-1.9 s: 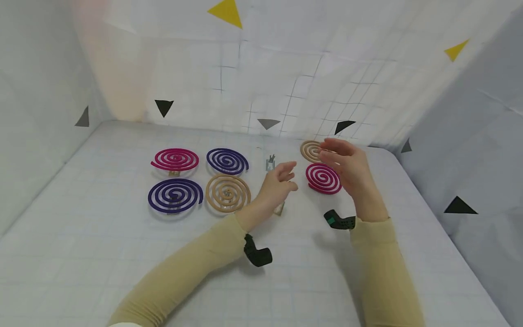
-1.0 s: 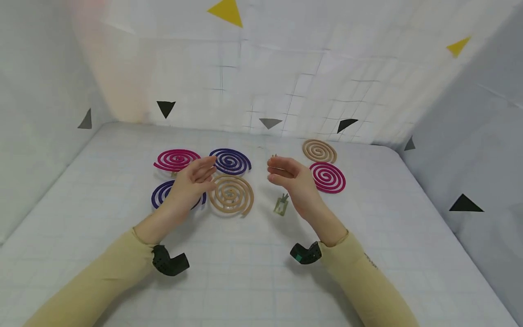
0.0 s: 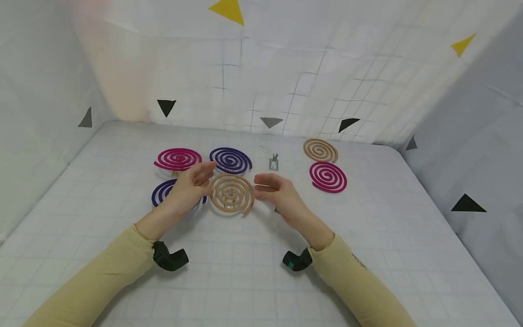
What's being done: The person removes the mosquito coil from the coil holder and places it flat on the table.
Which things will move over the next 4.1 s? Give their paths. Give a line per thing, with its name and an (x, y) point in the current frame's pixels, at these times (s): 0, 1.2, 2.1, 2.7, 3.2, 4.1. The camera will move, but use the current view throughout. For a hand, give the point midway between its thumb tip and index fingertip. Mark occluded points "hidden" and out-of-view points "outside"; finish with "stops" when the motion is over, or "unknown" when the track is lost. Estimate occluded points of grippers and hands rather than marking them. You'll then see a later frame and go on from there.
tan mosquito coil: (231, 194) (231, 194) (232, 194) (234, 190) (236, 190) (240, 185)

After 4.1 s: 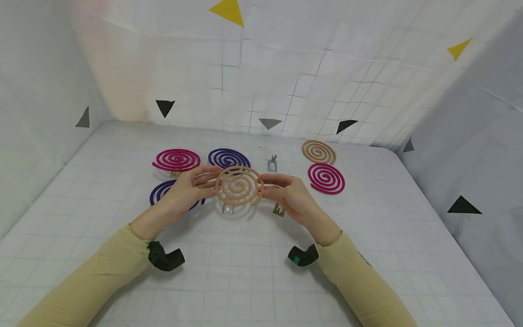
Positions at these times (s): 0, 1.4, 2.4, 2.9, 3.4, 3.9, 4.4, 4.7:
tan mosquito coil: (239, 186) (293, 183) (331, 184) (336, 194) (335, 203) (335, 207) (336, 212) (336, 212)
left hand: (223, 179) (280, 179) (320, 180) (326, 190) (326, 195) (326, 197) stops
right hand: (268, 184) (319, 181) (356, 183) (360, 191) (359, 195) stops

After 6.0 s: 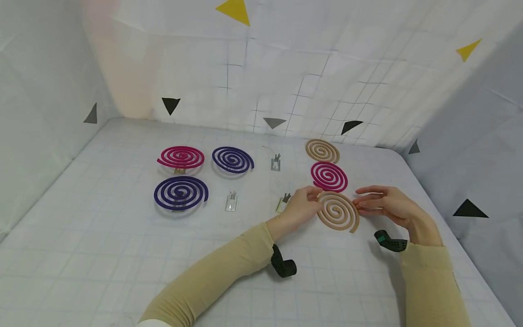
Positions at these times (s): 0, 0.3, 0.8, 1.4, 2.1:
left hand: (328, 198) (328, 197) (328, 198) (330, 190) (263, 154)
right hand: (364, 197) (364, 196) (365, 194) (361, 179) (321, 153)

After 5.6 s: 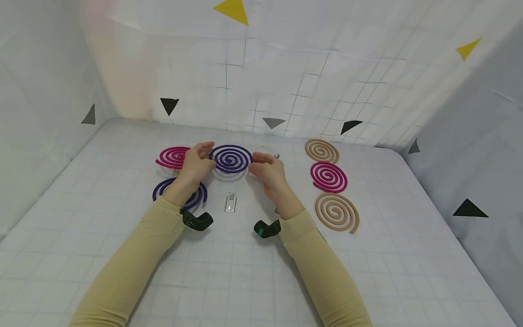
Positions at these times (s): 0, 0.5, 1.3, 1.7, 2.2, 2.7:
purple mosquito coil: (231, 159) (233, 158) (235, 157) (244, 157) (274, 152) (300, 149)
left hand: (219, 153) (220, 153) (223, 152) (232, 152) (263, 146) (289, 144)
right hand: (257, 160) (256, 160) (256, 159) (268, 158) (299, 154) (325, 150)

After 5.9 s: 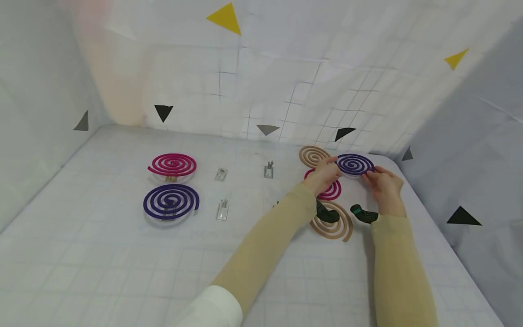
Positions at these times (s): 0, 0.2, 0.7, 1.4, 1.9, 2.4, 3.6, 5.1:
left hand: (346, 167) (344, 167) (347, 168) (347, 168) (341, 169) (337, 170) (242, 171) (143, 181)
right hand: (377, 170) (374, 172) (371, 170) (370, 170) (371, 171) (374, 164) (294, 162) (199, 187)

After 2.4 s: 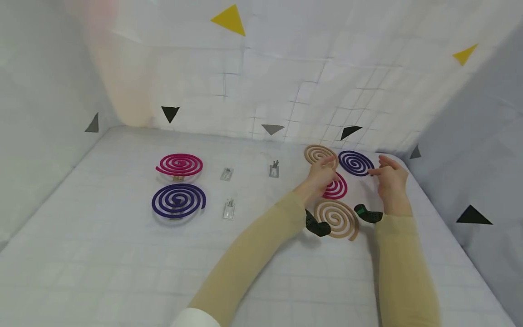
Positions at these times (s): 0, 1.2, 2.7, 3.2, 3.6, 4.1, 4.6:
left hand: (343, 169) (247, 170) (152, 181) (156, 187) (159, 189) stops
right hand: (381, 163) (299, 161) (205, 187) (201, 196) stops

